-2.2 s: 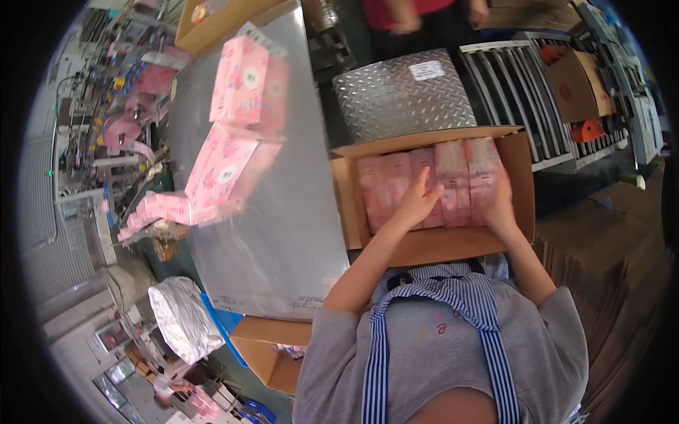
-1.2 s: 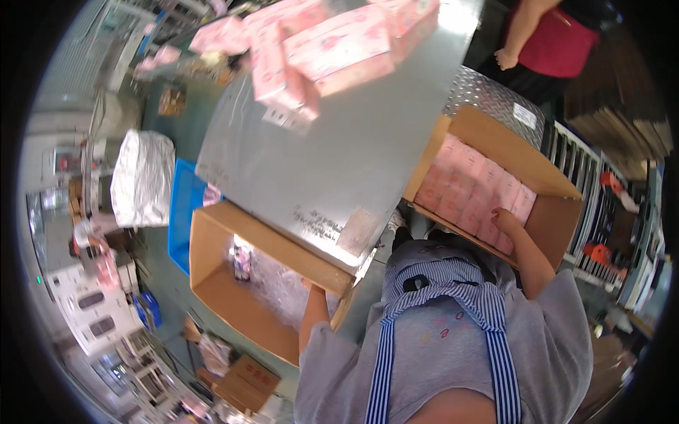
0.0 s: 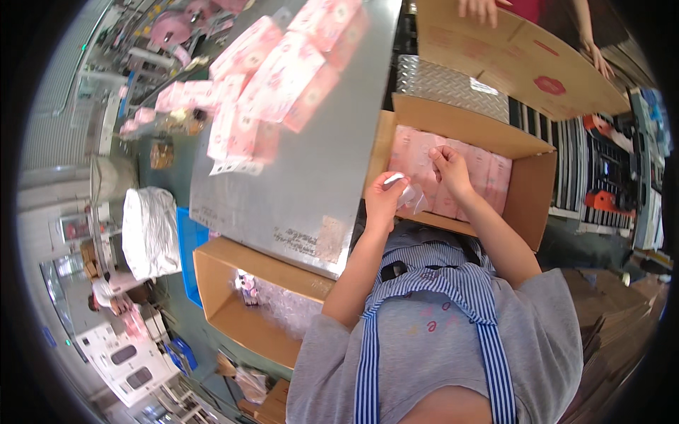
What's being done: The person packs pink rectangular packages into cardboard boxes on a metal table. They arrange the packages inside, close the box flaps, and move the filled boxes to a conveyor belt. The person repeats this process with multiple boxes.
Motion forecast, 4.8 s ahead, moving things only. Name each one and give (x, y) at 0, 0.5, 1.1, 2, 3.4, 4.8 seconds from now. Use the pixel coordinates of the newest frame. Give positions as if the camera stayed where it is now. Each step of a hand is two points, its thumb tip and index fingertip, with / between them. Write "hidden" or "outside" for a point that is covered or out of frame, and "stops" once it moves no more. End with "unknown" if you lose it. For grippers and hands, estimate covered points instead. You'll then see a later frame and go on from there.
bunch of three pink packages: hidden hidden (264, 106) (312, 108) (414, 170) (436, 182)
left hand: (405, 179)/(402, 174) (397, 173)/(390, 170) (260, 288)/(251, 288) (287, 113)/(265, 117) (333, 154)/(351, 145) (261, 108)/(247, 104)
right hand: (430, 155)/(429, 161) (439, 176)/(433, 176) (436, 219)/(431, 215) (385, 104)/(386, 92) (489, 159)/(478, 148) (481, 177)/(488, 172)

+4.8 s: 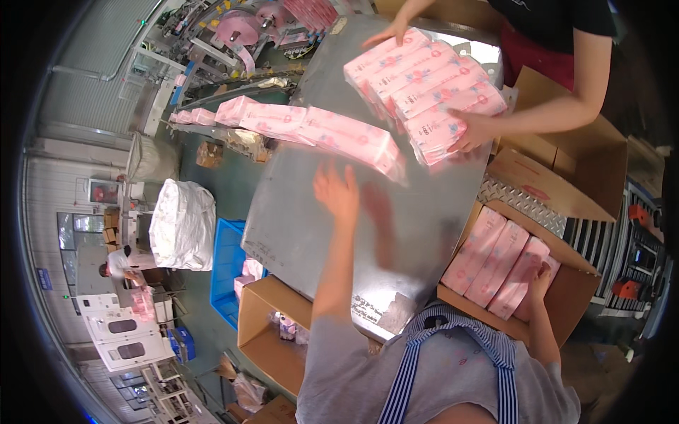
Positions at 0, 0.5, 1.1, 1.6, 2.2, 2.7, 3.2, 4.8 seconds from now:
cardboard box: (515, 270) (515, 270) (515, 270) (515, 270) (515, 270) (533, 272) (546, 275) (617, 244)
pair of pink packages: (334, 135) (407, 168) (393, 190) (439, 231) (569, 312) (618, 321) (618, 321) hidden
left hand: (353, 169)/(337, 159) (422, 151)/(409, 135) (377, 193)/(368, 181) (420, 256)/(411, 223) (537, 289)/(532, 271) (521, 297)/(534, 285) (519, 275)/(515, 250) (604, 233)/(596, 214)
right hand: (537, 267)/(543, 261) (432, 219)/(434, 186) (426, 182)/(438, 164) (465, 251)/(483, 203) (548, 310)/(550, 304) (577, 308)/(582, 302) (564, 307)/(573, 297) (649, 240)/(653, 236)

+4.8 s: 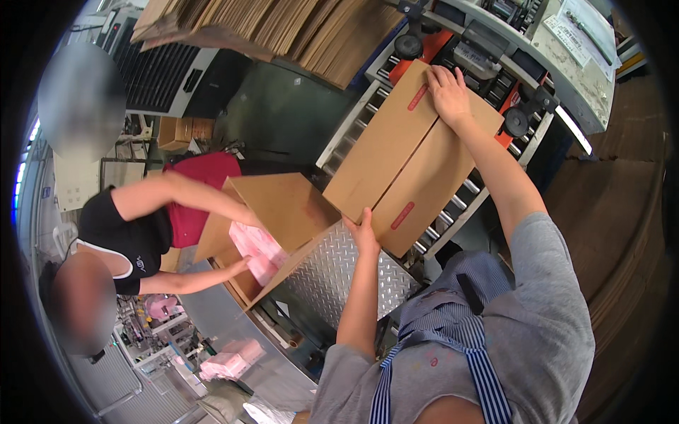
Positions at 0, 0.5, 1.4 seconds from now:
cardboard box: (414, 159) (440, 110) (475, 76)
left hand: (367, 211)/(346, 207) (402, 158)/(387, 153) (366, 323)/(363, 320)
right hand: (433, 89)/(431, 73) (427, 184)/(424, 159) (449, 273)/(450, 270)

